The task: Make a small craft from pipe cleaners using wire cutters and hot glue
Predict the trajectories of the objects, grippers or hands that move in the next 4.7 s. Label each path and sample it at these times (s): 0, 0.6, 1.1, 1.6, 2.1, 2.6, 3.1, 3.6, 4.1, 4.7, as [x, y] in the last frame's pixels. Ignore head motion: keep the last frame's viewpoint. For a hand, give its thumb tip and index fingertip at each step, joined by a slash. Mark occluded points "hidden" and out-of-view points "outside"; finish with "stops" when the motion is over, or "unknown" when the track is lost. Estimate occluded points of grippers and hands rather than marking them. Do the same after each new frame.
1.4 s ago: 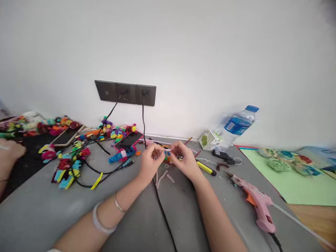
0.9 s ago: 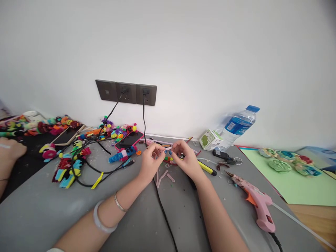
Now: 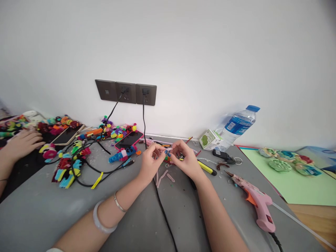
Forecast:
short pink pipe cleaner: [169, 149] [169, 149] [169, 150] [168, 149] [166, 147] [164, 145] [163, 144] [157, 140] [159, 140] [159, 142]
yellow and black wire cutters: [203, 166] [203, 166] [203, 166] [203, 166] [203, 166] [188, 157] [191, 149] [173, 154] stops
left hand: [164, 152]/[165, 152] [164, 151]/[166, 152] [164, 152]/[166, 152] [163, 151]/[165, 152] [163, 149]/[163, 150] [162, 148]/[161, 148] [161, 146]/[160, 145] [157, 141]/[156, 141] [157, 142]/[156, 142] [161, 144]/[159, 144]
right hand: [170, 155]/[172, 151] [171, 155]/[171, 151] [172, 154]/[172, 153] [172, 155]/[172, 150] [186, 153]/[188, 153] [183, 160]/[190, 155] [186, 152]/[188, 146] [173, 158]/[173, 151] stops

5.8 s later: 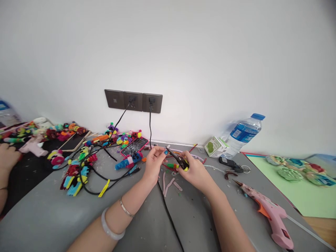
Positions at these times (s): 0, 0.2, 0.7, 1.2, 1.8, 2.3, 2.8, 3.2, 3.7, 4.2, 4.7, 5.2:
short pink pipe cleaner: [167, 148] [167, 148] hidden hidden hidden hidden hidden hidden hidden [166, 150] [166, 148] [179, 157]
yellow and black wire cutters: [183, 163] [182, 163] [195, 157] [189, 159] [190, 159] [190, 159] [190, 159] [190, 159] [191, 160] [184, 162] [194, 156] [194, 162]
left hand: [168, 151]/[164, 151] [168, 151]/[165, 151] [175, 156]/[173, 153] [185, 171]/[188, 158] [189, 182]/[190, 158] [189, 182]/[189, 157] [187, 181]/[188, 157] [184, 178]/[188, 157] [176, 160]/[182, 157] [165, 149]/[169, 154] [165, 150]/[164, 156] [178, 158]/[178, 167]
right hand: [180, 167]/[179, 159] [181, 167]/[179, 159] [188, 160]/[185, 149] [184, 162]/[183, 150] [185, 161]/[186, 143] [186, 161]/[186, 142] [186, 161]/[185, 142] [186, 161]/[182, 146] [186, 162]/[182, 147] [181, 166]/[176, 155] [188, 159]/[187, 147] [190, 159]/[192, 154]

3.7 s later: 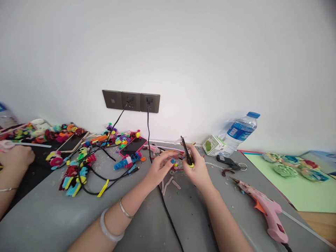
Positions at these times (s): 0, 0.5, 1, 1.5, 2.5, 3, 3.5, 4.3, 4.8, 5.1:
short pink pipe cleaner: hidden [164, 149] [164, 147] [177, 156] [176, 155] [176, 155] [176, 156] stops
yellow and black wire cutters: [189, 158] [182, 161] [192, 155] [192, 161] [212, 173] stops
left hand: [174, 159]/[180, 155] [163, 148]/[167, 153] [163, 149]/[163, 155] [176, 157]/[176, 166] [176, 159]/[177, 164] [176, 160]/[177, 161] [176, 158]/[175, 159] [178, 160]/[179, 159] [178, 161]/[176, 161] [178, 160]/[176, 161]
right hand: [184, 161]/[180, 146] [179, 165]/[174, 154] [186, 157]/[185, 146] [188, 158]/[190, 153] [179, 156]/[176, 153] [179, 156]/[174, 155] [180, 155]/[174, 155] [182, 154]/[178, 154] [180, 156]/[176, 157] [180, 157]/[177, 158]

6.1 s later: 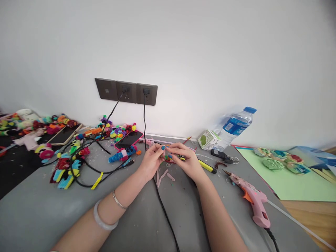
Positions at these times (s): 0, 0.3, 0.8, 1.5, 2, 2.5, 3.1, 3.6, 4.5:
short pink pipe cleaner: [166, 149] [172, 156] [173, 158] [174, 158] [173, 156] [171, 155] [174, 152] [173, 153] [175, 158]
left hand: [167, 148]/[162, 153] [171, 152]/[169, 153] [173, 153]/[167, 156] [174, 154]/[170, 155] [171, 150]/[171, 153] [170, 151]/[170, 152] [172, 151]/[172, 154] [174, 154]/[173, 155] [176, 157]/[174, 160]
right hand: [171, 155]/[164, 150] [176, 151]/[173, 151] [173, 154]/[170, 154] [175, 152]/[172, 153] [175, 152]/[174, 154] [172, 154]/[168, 153] [176, 148]/[177, 149] [176, 149]/[172, 151] [176, 153]/[176, 156]

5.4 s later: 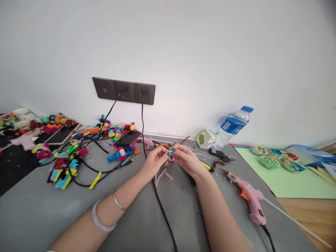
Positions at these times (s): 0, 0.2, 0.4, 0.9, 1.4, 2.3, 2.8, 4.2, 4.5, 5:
short pink pipe cleaner: [171, 153] [170, 152] [169, 151] [169, 151] [170, 152] [167, 151] [168, 153] [169, 152] [167, 150] [167, 148]
left hand: [173, 152]/[170, 156] [172, 151]/[169, 153] [170, 150]/[167, 150] [171, 152]/[168, 152] [170, 154]/[169, 153] [166, 149]/[164, 151] [168, 152]/[165, 154] [166, 154]/[165, 151] [164, 151]/[164, 151] [165, 151]/[163, 150]
right hand: [173, 149]/[173, 153] [172, 148]/[174, 153] [171, 148]/[172, 153] [170, 150]/[170, 152] [172, 148]/[174, 152] [171, 148]/[166, 148] [171, 153]/[169, 151] [173, 151]/[169, 148] [172, 152]/[169, 146] [258, 196]/[263, 206]

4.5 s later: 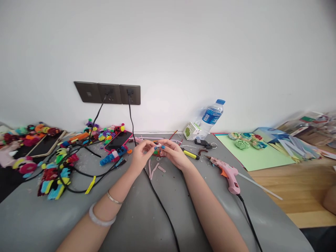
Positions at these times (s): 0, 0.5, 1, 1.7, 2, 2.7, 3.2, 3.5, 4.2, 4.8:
short pink pipe cleaner: [158, 146] [157, 144] [157, 145] [160, 148] [162, 150] [162, 150] [163, 151] [162, 151] [160, 149] [160, 148]
pink hot glue gun: [227, 171] [227, 171] [235, 172] [192, 164] [189, 166] [187, 166] [187, 167] [187, 166] [193, 166] [234, 172]
left hand: [155, 147]/[155, 147] [155, 147]/[154, 146] [155, 149]/[155, 147] [158, 150]/[157, 149] [160, 152]/[160, 152] [161, 152]/[161, 152] [160, 152]/[160, 152] [160, 151]/[160, 152] [158, 149]/[159, 150] [157, 149]/[158, 149]
right hand: [161, 147]/[158, 142] [234, 173]/[238, 180] [230, 182]/[232, 189] [184, 172]/[180, 169] [183, 172]/[178, 173] [179, 174]/[177, 174] [178, 174]/[185, 187] [177, 174]/[185, 187] [185, 172]/[181, 173] [223, 176]/[221, 178]

